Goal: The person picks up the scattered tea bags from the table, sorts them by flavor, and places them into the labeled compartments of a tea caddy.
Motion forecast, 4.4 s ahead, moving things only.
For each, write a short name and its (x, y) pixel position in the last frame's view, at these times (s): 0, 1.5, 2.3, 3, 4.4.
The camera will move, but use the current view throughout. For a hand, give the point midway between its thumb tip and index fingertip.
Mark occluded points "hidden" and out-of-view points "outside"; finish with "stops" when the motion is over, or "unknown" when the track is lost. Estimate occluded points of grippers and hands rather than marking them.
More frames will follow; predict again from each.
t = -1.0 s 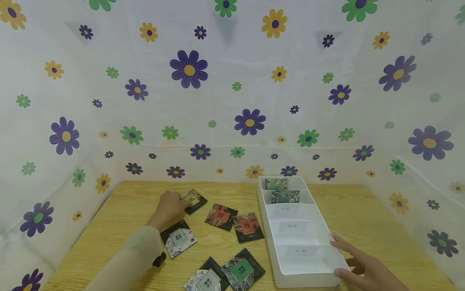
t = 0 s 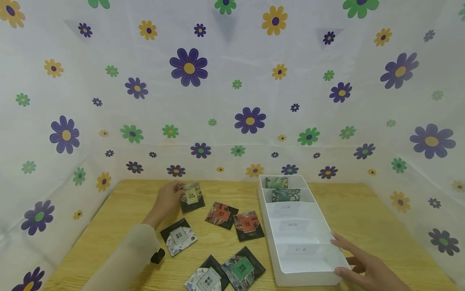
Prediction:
yellow tea bag: (192, 196) (243, 171) (266, 170) (277, 179) (276, 183)
left hand: (187, 186) (234, 162) (257, 163) (267, 170) (250, 173)

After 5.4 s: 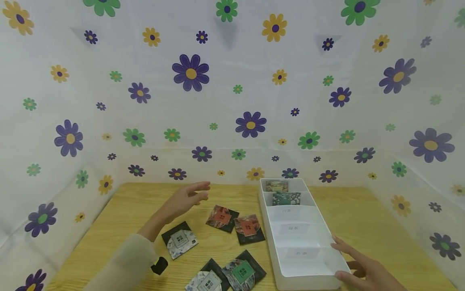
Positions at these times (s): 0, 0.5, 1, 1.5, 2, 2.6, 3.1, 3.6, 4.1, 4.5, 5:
white tea bag: (179, 240) (179, 240) (179, 240) (179, 240) (181, 242) (177, 245) (173, 249) (169, 249) (168, 250) (167, 247) (170, 240)
left hand: (211, 187) (196, 201) (184, 214) (180, 226) (186, 233) (184, 236) (172, 240) (178, 228) (175, 237) (172, 232) (176, 221)

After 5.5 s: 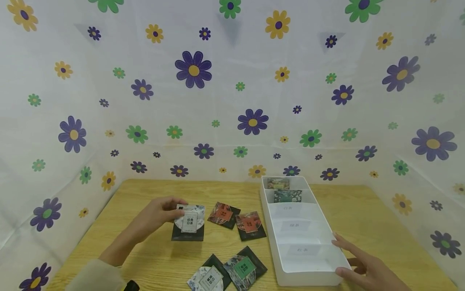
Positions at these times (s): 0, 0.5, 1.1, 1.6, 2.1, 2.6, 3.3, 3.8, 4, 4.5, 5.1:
white tea bag: (189, 222) (212, 212) (254, 200) (274, 196) (285, 197) (290, 206) (292, 211) stops
left hand: (189, 206) (209, 198) (246, 189) (265, 186) (278, 187) (288, 197) (285, 202) (266, 190) (257, 189) (237, 204) (212, 226)

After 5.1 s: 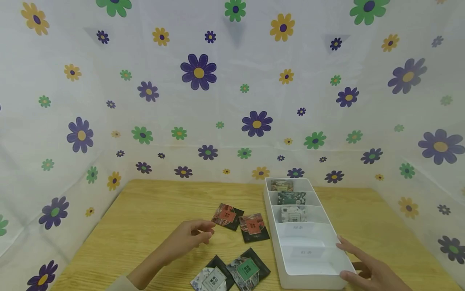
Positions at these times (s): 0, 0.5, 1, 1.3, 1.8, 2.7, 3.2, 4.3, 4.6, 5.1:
white tea bag: (213, 277) (213, 277) (215, 279) (213, 277) (205, 268) (205, 261) (206, 260) (210, 240) (222, 228) (243, 212)
left hand: (216, 226) (212, 251) (213, 269) (212, 268) (203, 250) (202, 254) (205, 253) (208, 225) (218, 214) (238, 199)

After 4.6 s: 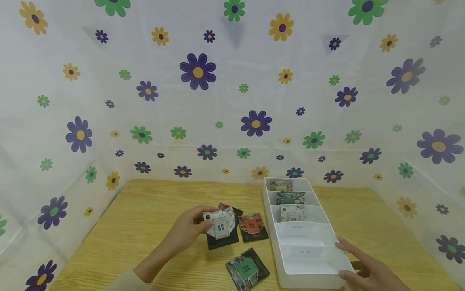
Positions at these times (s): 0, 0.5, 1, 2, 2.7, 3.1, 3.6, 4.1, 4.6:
white tea bag: (221, 227) (242, 211) (264, 205) (283, 204) (291, 210) (292, 213) (293, 214) (289, 213) (289, 213)
left hand: (217, 214) (237, 199) (257, 192) (277, 192) (285, 197) (287, 201) (286, 204) (276, 200) (249, 202)

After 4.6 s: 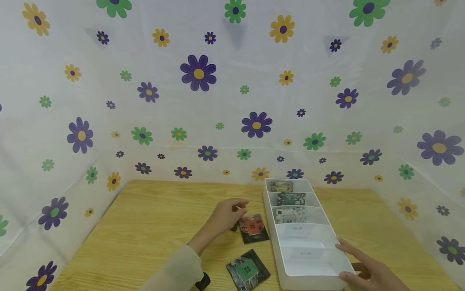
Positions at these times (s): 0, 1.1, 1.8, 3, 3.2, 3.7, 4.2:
red tea bag: hidden (228, 216) (222, 216) (214, 209) (212, 207) (217, 199) (245, 209)
left hand: (249, 203) (223, 212) (214, 212) (212, 202) (210, 198) (215, 190) (242, 197)

